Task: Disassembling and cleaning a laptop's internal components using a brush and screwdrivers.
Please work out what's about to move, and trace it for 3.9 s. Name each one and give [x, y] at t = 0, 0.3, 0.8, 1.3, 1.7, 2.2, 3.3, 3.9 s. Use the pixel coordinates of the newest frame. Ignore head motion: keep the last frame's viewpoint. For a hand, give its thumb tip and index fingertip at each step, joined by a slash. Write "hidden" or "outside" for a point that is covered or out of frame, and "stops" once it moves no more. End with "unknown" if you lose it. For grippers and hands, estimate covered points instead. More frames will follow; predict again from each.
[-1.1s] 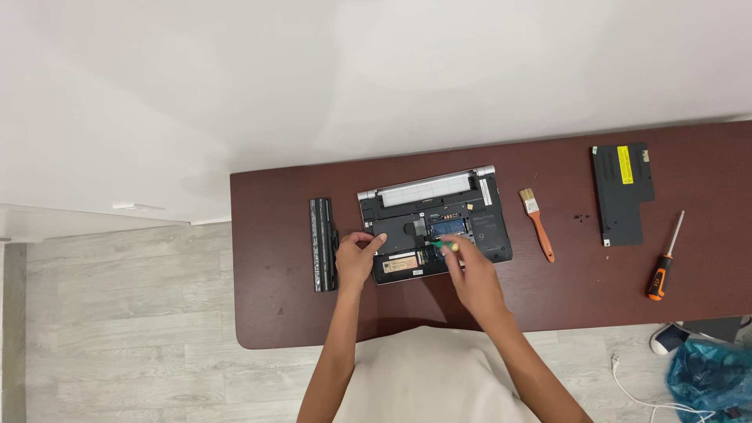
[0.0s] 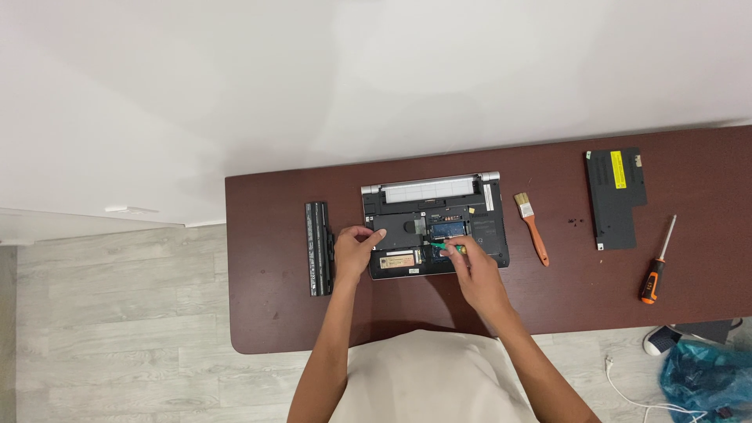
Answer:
laptop hard drive in black caddy: [397, 230] [393, 230] [383, 233] [345, 228] [321, 239] [340, 250] stops
small green screwdriver: [444, 246] [454, 246] [487, 253] [501, 255] [534, 259] [532, 261] [525, 268] [530, 274]
left hand: [385, 233]/[374, 236] [380, 232]/[370, 234] [370, 234]/[359, 238] [329, 236]/[316, 229] [323, 258]/[307, 243] [344, 270]/[350, 254] [364, 274]/[343, 249] [362, 263]/[336, 231]
right hand: [452, 250]/[446, 248] [466, 245]/[460, 245] [517, 252]/[509, 250] [533, 255]/[525, 254] [574, 261]/[560, 258] [565, 270]/[555, 265] [528, 281]/[529, 275] [531, 242]/[543, 239]

